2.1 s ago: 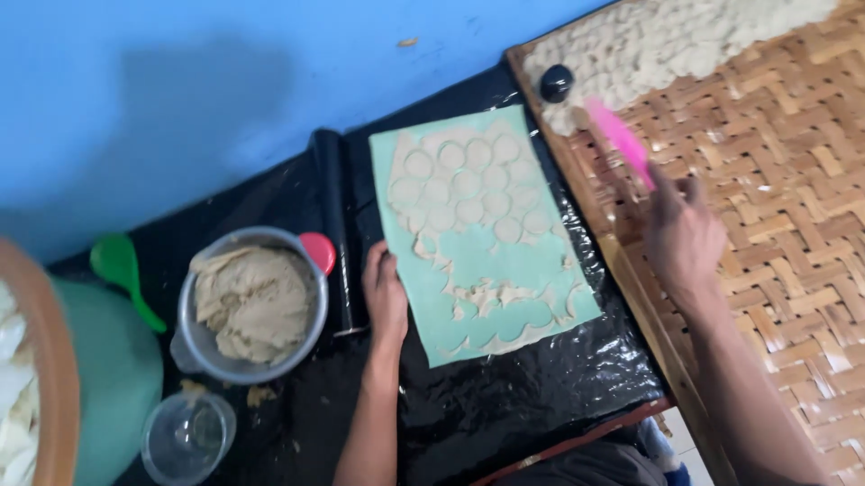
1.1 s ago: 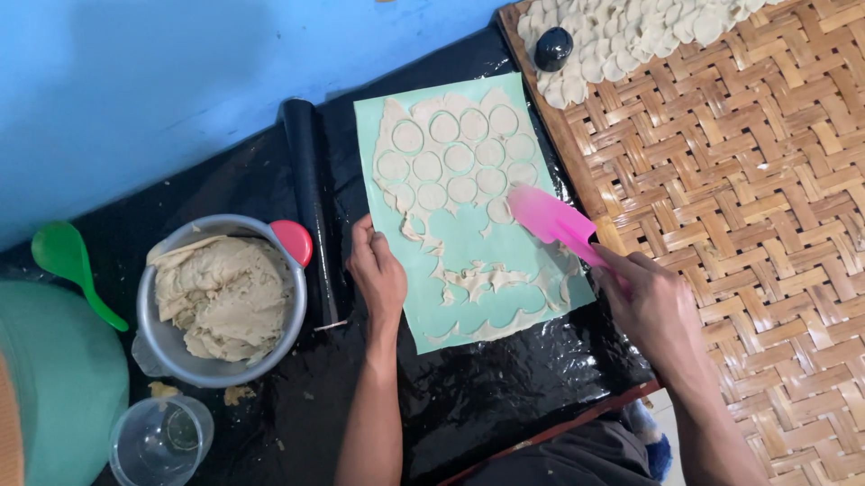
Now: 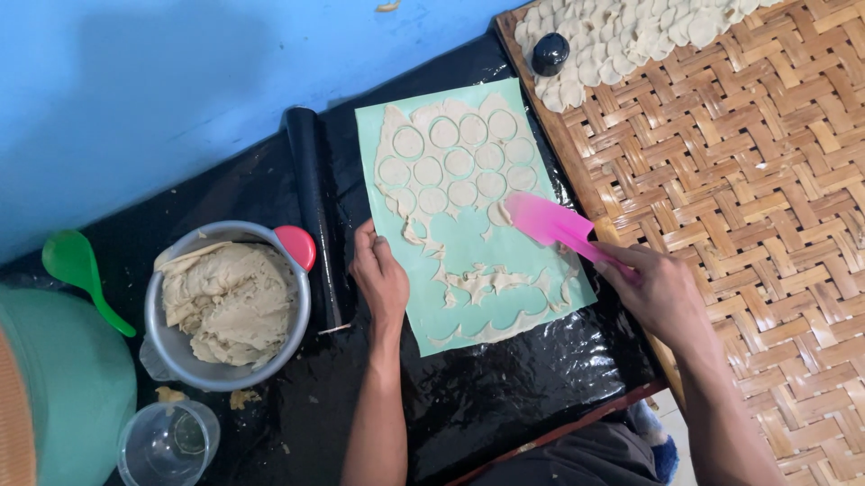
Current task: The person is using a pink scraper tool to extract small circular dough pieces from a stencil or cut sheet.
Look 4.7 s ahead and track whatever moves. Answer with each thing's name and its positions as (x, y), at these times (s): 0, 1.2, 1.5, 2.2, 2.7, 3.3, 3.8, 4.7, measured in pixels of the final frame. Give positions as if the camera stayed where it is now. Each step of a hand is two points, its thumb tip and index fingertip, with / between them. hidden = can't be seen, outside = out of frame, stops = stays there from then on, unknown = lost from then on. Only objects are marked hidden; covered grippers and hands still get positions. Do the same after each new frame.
pink plastic scraper: (558, 227) (637, 121) (634, 120) (537, 206) (533, 214) (501, 189) (521, 194) (514, 210)
round dough piece: (500, 212) (596, 87) (592, 88) hidden hidden hidden hidden hidden
right hand: (600, 266)/(600, 245) (657, 172)/(662, 156) (655, 164)/(661, 146) (576, 251)/(573, 226) (571, 264)/(569, 239) (554, 228)/(546, 204) (568, 235)/(562, 210) (568, 251)/(560, 235)

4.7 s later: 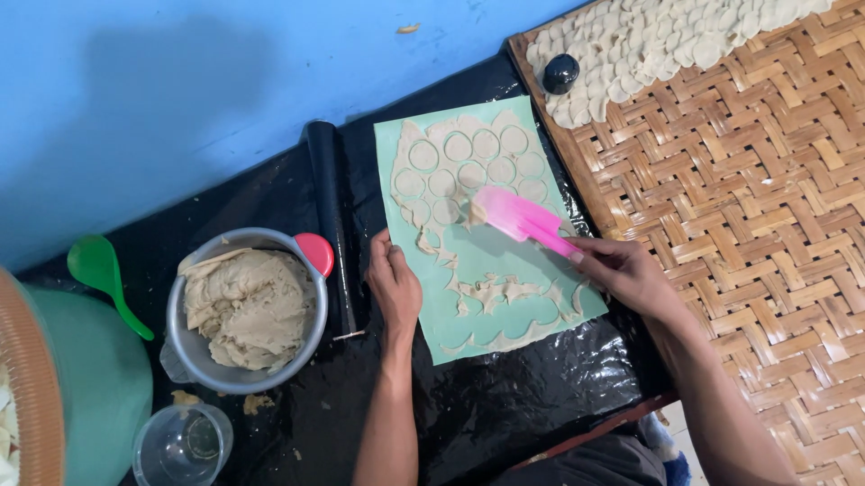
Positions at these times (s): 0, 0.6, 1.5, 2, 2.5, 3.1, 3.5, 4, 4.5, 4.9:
pink plastic scraper: (524, 220) (670, 137) (672, 127) (603, 221) (600, 230) (588, 234) (586, 237) (660, 169) (662, 124) (682, 121)
round dough piece: (477, 212) (645, 98) hidden hidden hidden hidden hidden hidden hidden hidden
round dough piece: (544, 215) (544, 215) (544, 215) (544, 215) (544, 215) (542, 215) (541, 215) (628, 134) (635, 93) (623, 98)
right hand: (577, 260)/(570, 245) (687, 198)/(689, 182) (692, 191)/(700, 164) (638, 271)/(642, 249) (632, 279)/(634, 256) (629, 282)/(631, 262) (638, 285)/(624, 275) (688, 233)/(677, 222) (685, 176)/(688, 163) (697, 185)/(705, 159)

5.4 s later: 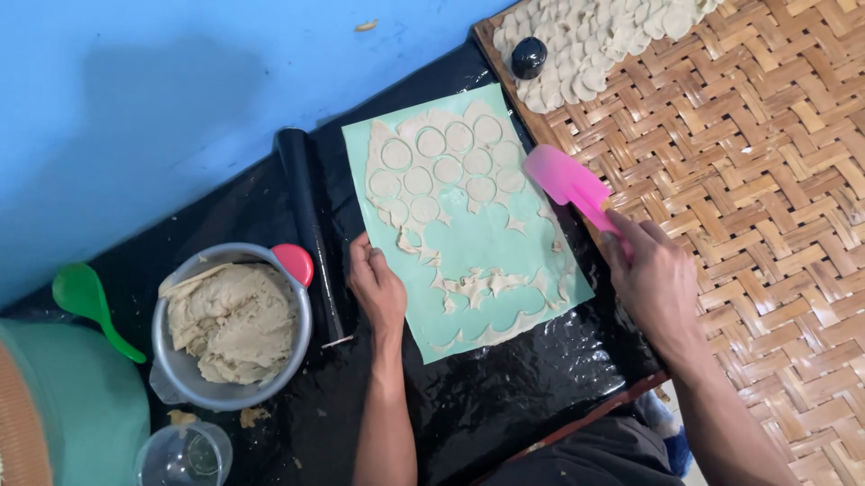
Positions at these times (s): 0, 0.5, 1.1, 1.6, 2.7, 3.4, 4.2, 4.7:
pink plastic scraper: (573, 186) (574, 193) (551, 197) (557, 197) (660, 94) (532, 199) (549, 200) (515, 216)
round dough piece: (510, 180) (510, 180) (510, 178) (517, 175) (609, 68) hidden hidden hidden
right hand: (605, 236)/(608, 211) (604, 243)/(606, 219) (590, 244)/(592, 223) (601, 252)/(591, 232) (678, 146)/(684, 123) (580, 250)/(571, 221) (592, 253)/(587, 227) (561, 270)/(554, 240)

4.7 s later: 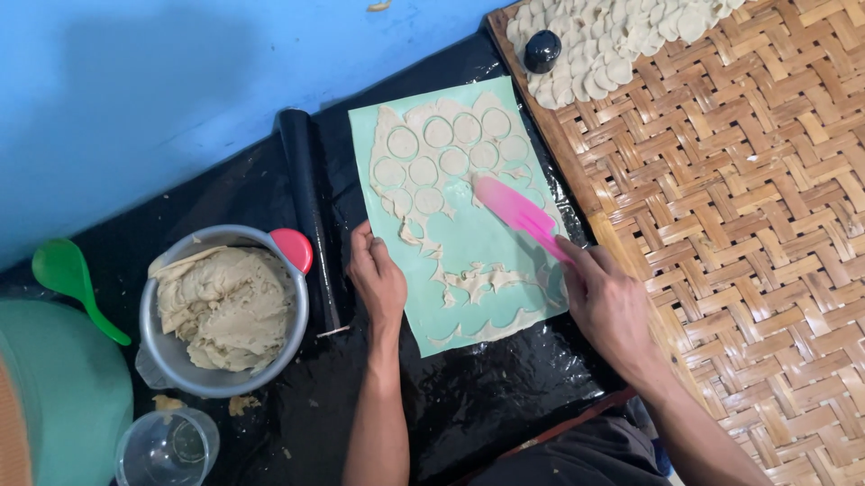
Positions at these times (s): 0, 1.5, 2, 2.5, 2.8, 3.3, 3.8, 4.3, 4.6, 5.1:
pink plastic scraper: (520, 213) (489, 253) (526, 215) (515, 253) (530, 215) (527, 247) (517, 232) (530, 224) (522, 245) (584, 207)
right hand: (565, 270)/(558, 239) (558, 296)/(534, 262) (570, 267)/(565, 240) (580, 290)/(560, 262) (581, 272)/(572, 238) (590, 282)/(571, 253) (569, 271)/(554, 240) (588, 275)/(573, 242) (584, 287)/(567, 259) (626, 261)/(626, 234)

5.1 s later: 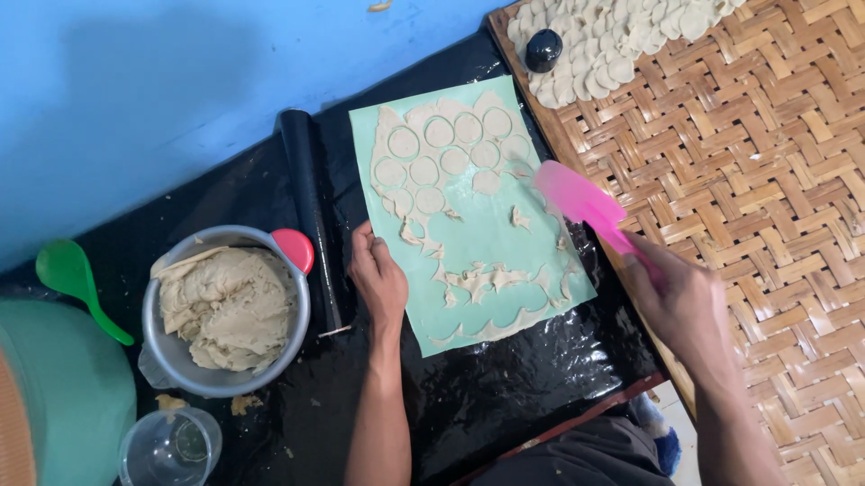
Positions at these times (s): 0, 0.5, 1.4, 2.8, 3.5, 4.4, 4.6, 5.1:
pink plastic scraper: (587, 205) (543, 194) (538, 192) (681, 91) (641, 122) (541, 168) (534, 170) (527, 178)
round dough piece: (485, 182) (485, 182) (488, 185) (656, 54) hidden hidden hidden hidden
right hand: (629, 259)/(629, 232) (588, 242)/(585, 216) (578, 236)/(578, 216) (696, 148)/(689, 139) (661, 191)/(670, 160) (575, 219)/(572, 195) (569, 217)/(568, 196) (575, 226)/(564, 204)

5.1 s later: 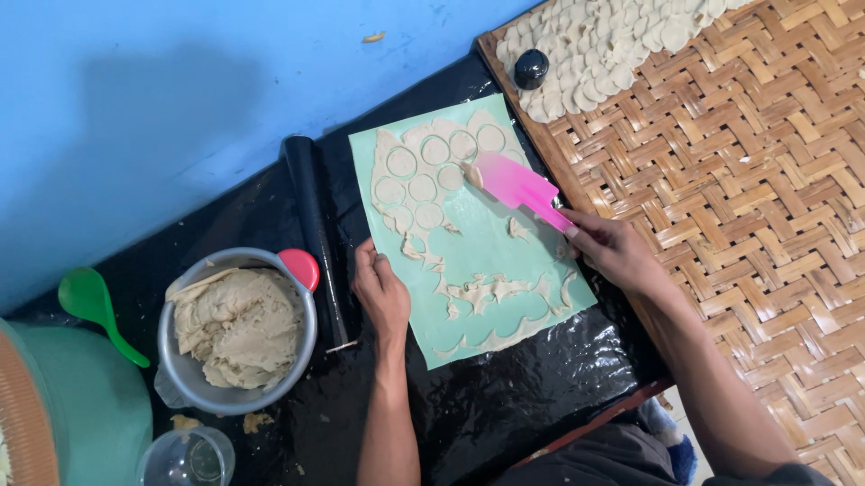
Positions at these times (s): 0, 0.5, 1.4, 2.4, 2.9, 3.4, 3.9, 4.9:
pink plastic scraper: (522, 189) (535, 199) (676, 97) (577, 181) (541, 161) (520, 174) (548, 187) (540, 182)
round dough piece: (473, 174) (484, 184) (654, 64) hidden hidden hidden hidden hidden
left hand: (379, 256)/(382, 238) (379, 256)/(381, 237) (380, 257)/(382, 240) (363, 208)/(370, 197) (361, 215)/(366, 203) stops
right hand: (571, 234)/(560, 212) (588, 243)/(569, 229) (691, 150)/(692, 132) (608, 239)/(607, 209) (579, 218)/(572, 185) (564, 226)/(554, 193) (592, 240)/(583, 209) (581, 238)/(573, 208)

